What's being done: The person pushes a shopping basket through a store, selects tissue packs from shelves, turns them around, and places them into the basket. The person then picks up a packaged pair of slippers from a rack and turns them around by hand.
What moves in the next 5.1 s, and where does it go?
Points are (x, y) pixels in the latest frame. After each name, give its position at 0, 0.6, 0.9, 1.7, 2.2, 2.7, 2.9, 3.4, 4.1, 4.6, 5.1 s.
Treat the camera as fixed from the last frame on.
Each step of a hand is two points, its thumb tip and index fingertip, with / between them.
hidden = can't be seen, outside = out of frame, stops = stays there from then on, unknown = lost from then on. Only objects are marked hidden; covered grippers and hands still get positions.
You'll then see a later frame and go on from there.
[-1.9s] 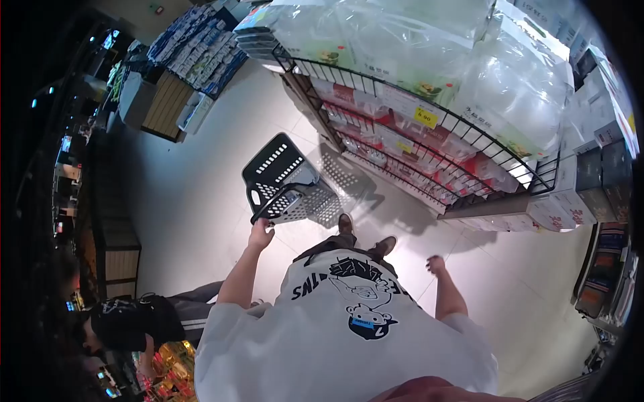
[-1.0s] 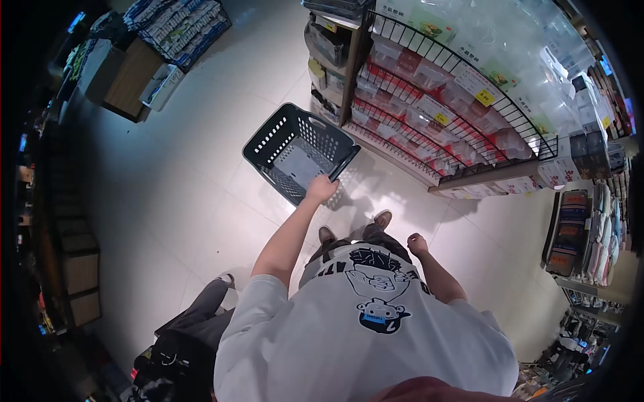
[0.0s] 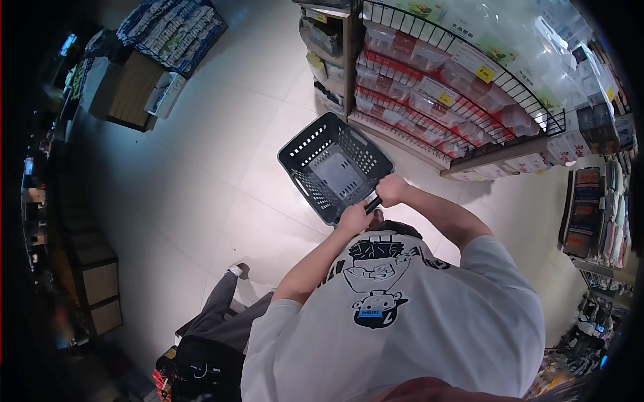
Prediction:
dark plastic shopping basket: (333, 168) (350, 154) (341, 146) (255, 123) (228, 93) (229, 53) (228, 43) (215, 33) (219, 21) (241, 5) outside
left hand: (373, 213)/(367, 210) (377, 200)/(371, 200) (365, 190)/(358, 191) (294, 143)/(292, 145) (247, 113)/(244, 109) (224, 81)/(223, 83) (220, 70)/(220, 72) (210, 52)/(210, 53) (211, 37)/(211, 38) (226, 22)/(224, 23) (238, 7)/(238, 8)
right hand: (388, 200)/(389, 196) (388, 187)/(388, 182) (378, 177)/(377, 172) (301, 129)/(304, 126) (258, 103)/(262, 101) (228, 73)/(231, 74) (223, 63)/(227, 65) (212, 49)/(219, 49) (215, 35)/(222, 35) (227, 19)/(234, 19) (240, 3)/(246, 4)

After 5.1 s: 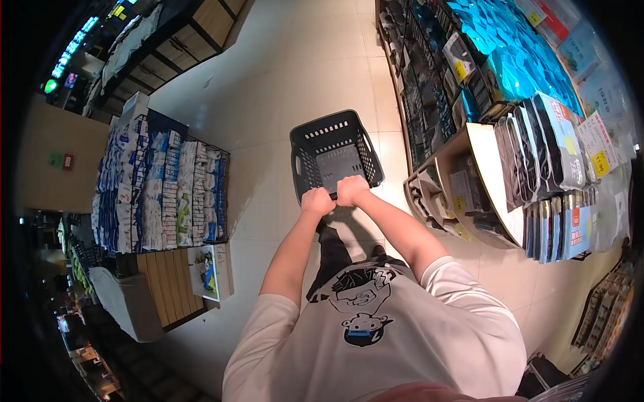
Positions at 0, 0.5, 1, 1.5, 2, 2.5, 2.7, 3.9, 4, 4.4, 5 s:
dark plastic shopping basket: (334, 157) (298, 114) (295, 84) (305, 52) (302, 30) (287, 14) (288, 11) outside outside outside outside
left hand: (333, 203)/(326, 200) (319, 156)/(317, 155) (301, 129)/(301, 129) (285, 89)/(285, 89) (282, 54)/(283, 51) (284, 26)/(283, 25) (286, 20)/(285, 20) outside outside outside outside
right hand: (340, 201)/(346, 194) (330, 148)/(334, 148) (312, 122)/(315, 122) (296, 85)/(298, 86) (291, 50)/(295, 51) (295, 28)/(299, 28) (300, 21)/(302, 22) outside outside outside outside

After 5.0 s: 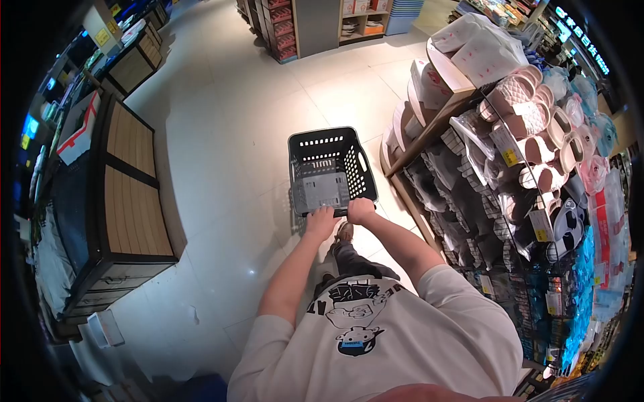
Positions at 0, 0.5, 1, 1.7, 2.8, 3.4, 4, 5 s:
dark plastic shopping basket: (330, 171) (335, 122) (334, 88) (329, 66) (373, 53) (376, 36) (390, 35) (409, 48)
left hand: (340, 219)/(330, 213) (314, 168)/(312, 160) (316, 118)/(317, 114) (312, 82)/(313, 80) (354, 59)/(354, 59) (360, 40)/(359, 41) (370, 34)/(369, 36) (386, 33)/(385, 34)
right hand: (353, 215)/(355, 212) (330, 166)/(332, 166) (332, 117)/(334, 119) (326, 86)/(330, 89) (362, 58)/(364, 60) (366, 41)/(368, 44) (376, 36)/(377, 38) (444, 22)/(446, 23)

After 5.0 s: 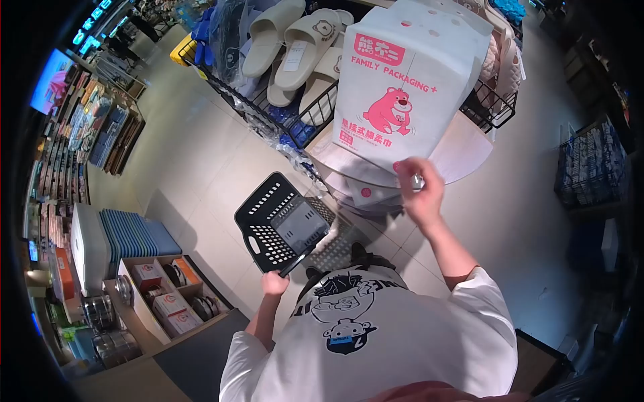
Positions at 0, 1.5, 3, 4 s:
dark plastic shopping basket: (284, 223) (264, 237) (282, 302) (282, 302)
white tissue pack with pink bear: (402, 92) (393, 117) (365, 279) (362, 276)
left hand: (285, 276)/(282, 275) (283, 281)/(277, 281) (322, 327)/(315, 288) (329, 340)/(315, 305)
right hand: (399, 171)/(402, 164) (423, 117)/(484, 99) (413, 281)/(417, 238) (416, 329)/(411, 282)

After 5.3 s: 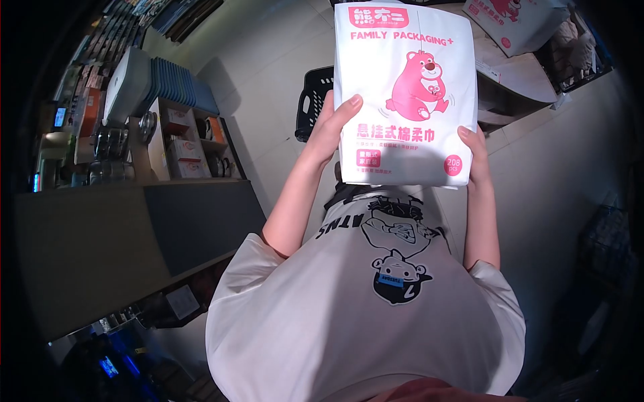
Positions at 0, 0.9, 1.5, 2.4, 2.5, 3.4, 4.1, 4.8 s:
white tissue pack with pink bear: (406, 95) (411, 89) (428, 93) (438, 75) (431, 75) (420, 79) (417, 79) (412, 80)
left hand: (358, 97)/(356, 90) (373, 94)/(382, 80) (391, 82)/(412, 89) (438, 102)/(459, 144) (432, 99)/(455, 143) (430, 105)/(468, 134) (439, 115)/(467, 128) (427, 101)/(466, 125)
right hand: (461, 129)/(451, 112) (457, 132)/(458, 114) (464, 141)/(460, 104) (468, 121)/(464, 106) (463, 118)/(461, 105) (472, 102)/(453, 99) (468, 99)/(457, 94) (467, 96)/(450, 91)

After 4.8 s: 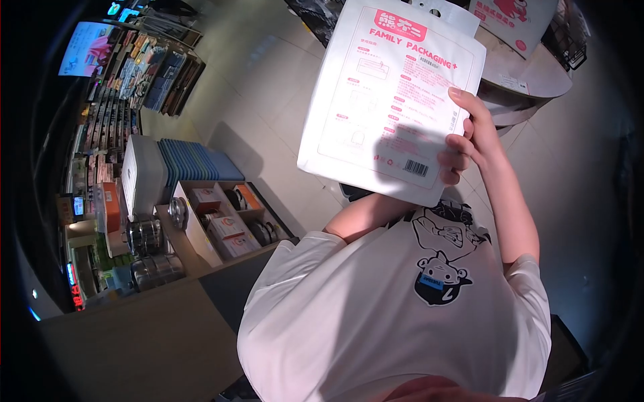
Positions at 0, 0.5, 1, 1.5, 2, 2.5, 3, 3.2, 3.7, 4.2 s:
white tissue pack with pink bear: (392, 100) (393, 102) (392, 104) (393, 97) (393, 94) (381, 95) (392, 96) (403, 82) (490, 94) (531, 112)
left hand: (416, 117)/(465, 125) (432, 121)/(468, 120) (437, 121)/(466, 122) (414, 116)/(464, 127) (422, 116)/(471, 129) (392, 113)/(449, 119) (359, 114)/(379, 98) (359, 112)/(384, 98) (501, 174)/(456, 80) (522, 182)/(497, 93)
right hand: (453, 90)/(437, 91) (453, 89)/(439, 84) (452, 90)/(440, 86) (450, 95)/(437, 85) (451, 98)/(441, 84) (454, 103)/(444, 84) (461, 166)/(472, 102) (456, 173)/(482, 91) (499, 132)/(471, 108) (509, 126)/(471, 102)

